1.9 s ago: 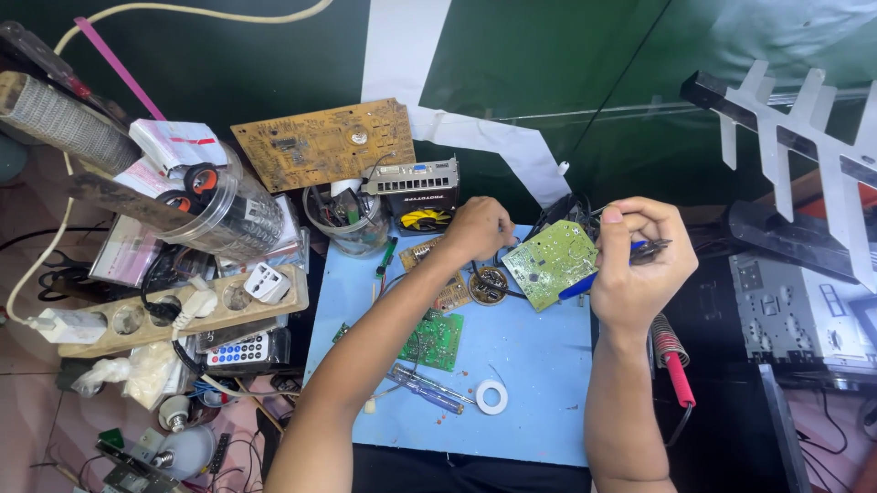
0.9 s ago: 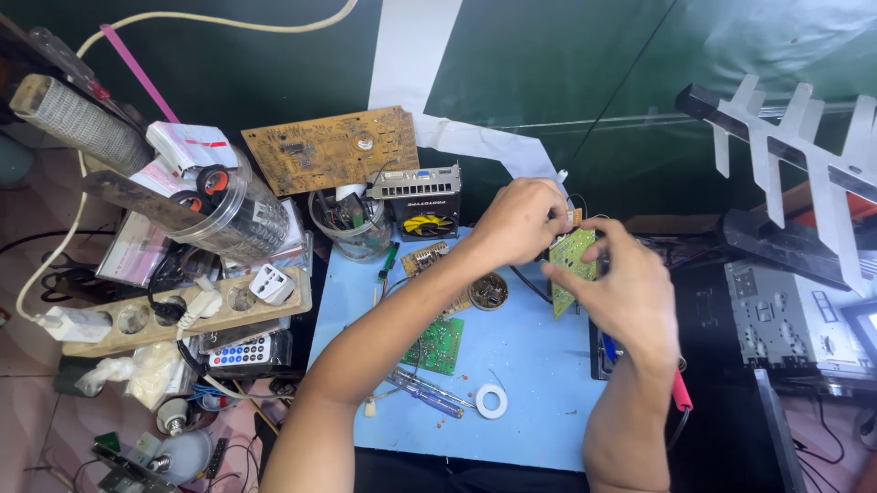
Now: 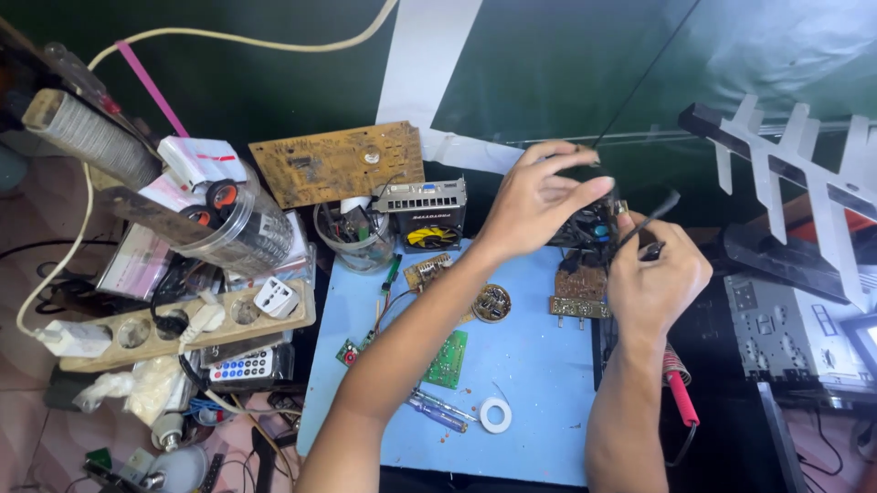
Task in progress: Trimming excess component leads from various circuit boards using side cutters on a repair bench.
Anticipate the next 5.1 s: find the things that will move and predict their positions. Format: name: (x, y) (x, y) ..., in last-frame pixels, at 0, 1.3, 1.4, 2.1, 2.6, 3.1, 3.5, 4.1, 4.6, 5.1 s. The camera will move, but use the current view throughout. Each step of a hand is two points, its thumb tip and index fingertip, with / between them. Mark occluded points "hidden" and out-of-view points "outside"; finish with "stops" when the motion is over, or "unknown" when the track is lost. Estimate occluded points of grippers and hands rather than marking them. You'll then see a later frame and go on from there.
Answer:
blue-handled side cutters: (650, 252) (635, 270) (641, 274) (636, 286) (609, 293) (614, 295) (612, 295) (610, 299) (543, 308) (522, 280)
large yellow-green circuit board with cables: (603, 208) (591, 212) (595, 208) (591, 200) (587, 183) (576, 166) (589, 174) (588, 139) (586, 133) (558, 139)
small circuit board with grey cable: hidden hidden hidden (570, 251) (548, 242) (555, 240) (549, 244) (539, 255) (534, 250) (549, 207)
left hand: (607, 187)/(596, 157) (565, 224)/(598, 191) (565, 222)/(600, 190) (540, 188)/(568, 176) (547, 173)/(559, 164) (528, 167)/(539, 157) (540, 171)/(556, 160) (526, 142)/(547, 134) (519, 134)/(542, 120) (514, 138)/(516, 130)
right hand: (627, 212)/(626, 220) (615, 213)/(604, 221) (642, 221)/(613, 223) (609, 225)/(619, 238) (542, 254)/(549, 243) (548, 256)/(552, 245) (543, 249)/(549, 240) (544, 265)/(544, 249) (511, 254)/(520, 250) (529, 217)/(533, 217)

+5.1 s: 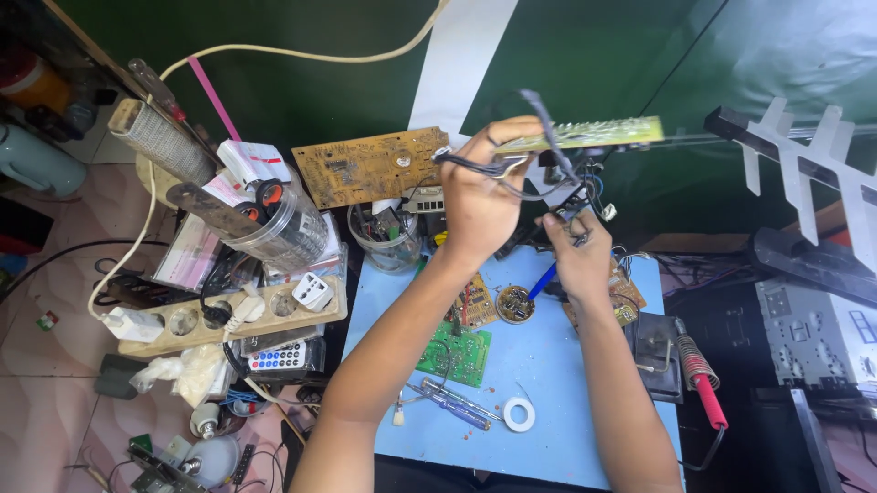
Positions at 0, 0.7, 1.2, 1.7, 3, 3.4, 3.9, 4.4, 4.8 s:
blue-handled side cutters: (545, 279) (558, 267) (547, 264) (562, 261) (582, 278) (613, 268) (611, 276) (601, 308) (611, 305)
large yellow-green circuit board with cables: (582, 137) (460, 146) (437, 153) (459, 169) (437, 156) (440, 155) (471, 160) (540, 205) (530, 193)
small circuit board with grey cable: (573, 208) (591, 211) (583, 217) (604, 210) (590, 234) (608, 229) (613, 236) (596, 239) (583, 247)
left hand: (539, 137)/(542, 129) (458, 190)/(450, 225) (446, 198)/(444, 218) (476, 215)/(477, 231) (447, 202)/(451, 194) (449, 201)/(454, 198) (460, 211)/(462, 236) (497, 228)/(511, 208) (500, 220)/(509, 211)
right hand: (552, 218)/(557, 218) (569, 213)/(583, 200) (562, 207)/(573, 206) (582, 200)/(594, 204) (595, 207)/(577, 209) (643, 198)/(624, 205) (651, 204)/(631, 209) (584, 242)/(592, 240) (570, 264)/(587, 251)

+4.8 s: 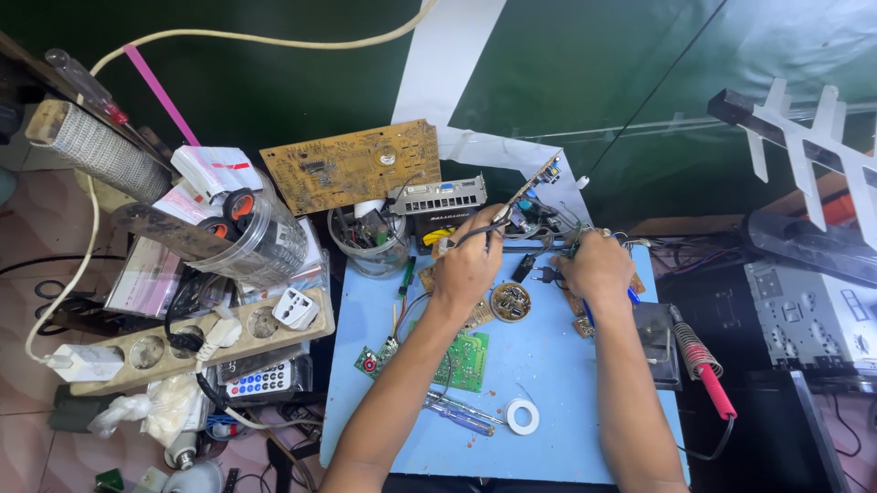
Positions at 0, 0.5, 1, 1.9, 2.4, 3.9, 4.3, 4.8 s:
blue-handled side cutters: (610, 301) (610, 300) (629, 290) (629, 284) (634, 289) (617, 296) (614, 279) (643, 264)
large yellow-green circuit board with cables: (526, 192) (522, 191) (504, 195) (493, 196) (496, 213) stops
brown circuit board with wires: (575, 297) (575, 297) hidden hidden hidden (557, 283) (552, 280) (538, 300)
small circuit board with grey cable: (578, 242) (577, 240) (572, 244) (570, 240) (574, 242) (630, 226) (637, 215) (662, 214)
left hand: (495, 222)/(504, 212) (496, 225)/(492, 235) (494, 239)/(483, 235) (488, 249)/(471, 244) (486, 256)/(464, 240) (527, 285)/(510, 227) (524, 283)/(516, 252) (522, 292)/(516, 244)
right hand: (566, 261)/(581, 247) (571, 260)/(578, 247) (562, 265)/(572, 255) (568, 253)/(572, 241) (574, 257)/(576, 235) (628, 230)/(636, 218) (647, 214)/(650, 198) (702, 203)/(702, 203)

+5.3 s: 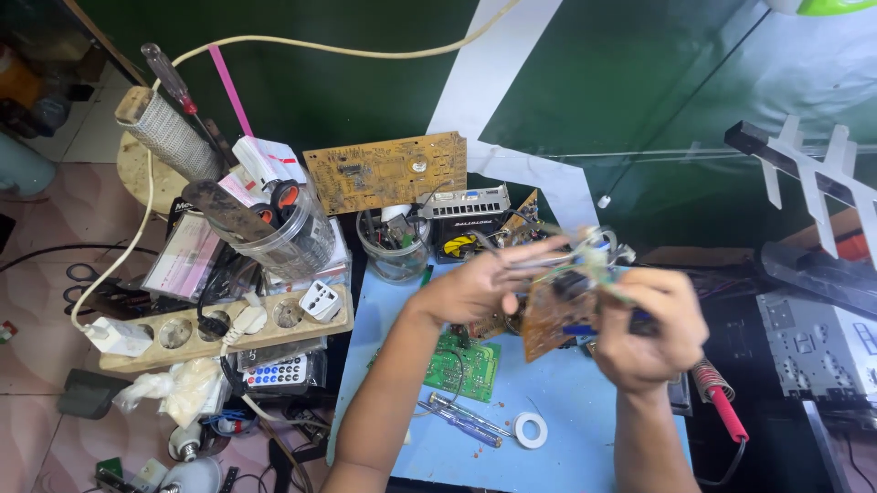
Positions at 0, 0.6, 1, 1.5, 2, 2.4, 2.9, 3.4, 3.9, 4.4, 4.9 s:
blue-handled side cutters: (596, 329) (556, 357) (531, 375) (538, 377) (519, 366) (536, 370) (524, 359) (532, 359) (483, 361) (459, 358) (466, 361)
brown circuit board with wires: (555, 315) (453, 329) (444, 316) (429, 313) (429, 323) (438, 323) (457, 336) (419, 322) (408, 326) (409, 328) (418, 333)
small circuit board with grey cable: (592, 260) (492, 282) (493, 286) (475, 288) (468, 285) (468, 290) (478, 295) (463, 284) (433, 281) stops
left hand: (520, 315)/(565, 248) (481, 270)/(490, 274) (479, 271)/(483, 272) (461, 280)/(463, 278) (458, 275)/(453, 259) (461, 276)/(458, 265) (483, 296)/(469, 300) (450, 263)/(436, 216) (430, 242)/(420, 238) (421, 228)/(418, 218) (437, 240)/(439, 236)
right hand: (604, 276)/(610, 287) (487, 345)/(486, 334) (492, 318)/(511, 323) (486, 318)/(484, 320) (477, 308)/(478, 317) (485, 311)/(488, 283) (493, 295)/(494, 288) (496, 308)/(490, 287) (465, 349)/(451, 307) (464, 354)/(439, 317) (468, 344)/(454, 327)

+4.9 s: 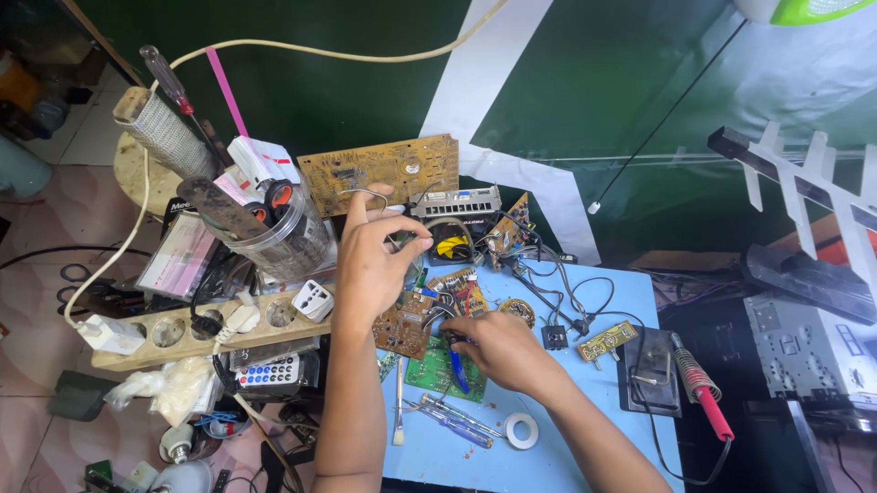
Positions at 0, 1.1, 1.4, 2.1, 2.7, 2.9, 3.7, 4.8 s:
blue-handled side cutters: (455, 362) (458, 340) (465, 331) (484, 291) (518, 281) (526, 282) (529, 281) (517, 276)
small circuit board with grey cable: (419, 279) (409, 285) (415, 289) (454, 267) (502, 256) (505, 256) (509, 251) (486, 265)
left hand: (426, 241)/(428, 237) (445, 262)/(437, 265) (446, 250)/(440, 251) (448, 263)/(459, 251) (496, 273)/(502, 245) (494, 269)/(503, 224) (512, 273)/(504, 227) (487, 258)/(487, 251)
right hand: (457, 345)/(443, 328) (460, 359)/(463, 323) (458, 341)/(462, 302) (480, 293)/(467, 259) (494, 286)/(509, 265) (499, 282)/(518, 262) (499, 278)/(522, 261) (487, 277)/(510, 259)

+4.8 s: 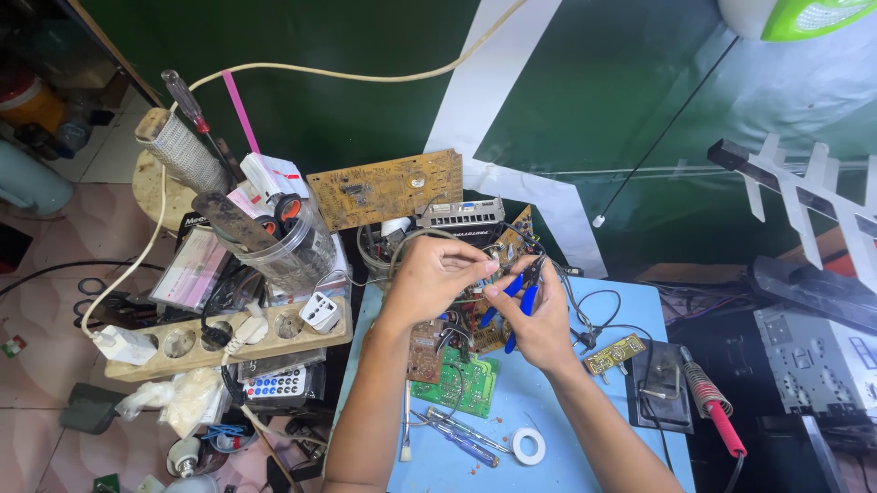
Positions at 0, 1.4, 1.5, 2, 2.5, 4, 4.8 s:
blue-handled side cutters: (522, 286) (517, 284) (522, 283) (516, 281) (513, 287) (505, 285) (503, 275)
left hand: (492, 268)/(492, 261) (492, 276)/(492, 263) (500, 287)/(499, 259) (474, 253)/(483, 251) (467, 273)/(472, 260) (472, 274)/(481, 282) (479, 269)/(489, 277)
right hand: (492, 288)/(514, 270) (486, 293)/(504, 273) (493, 283)/(512, 267) (498, 285)/(493, 270) (497, 287)/(489, 297) (499, 289)/(496, 319) (505, 279)/(500, 313)

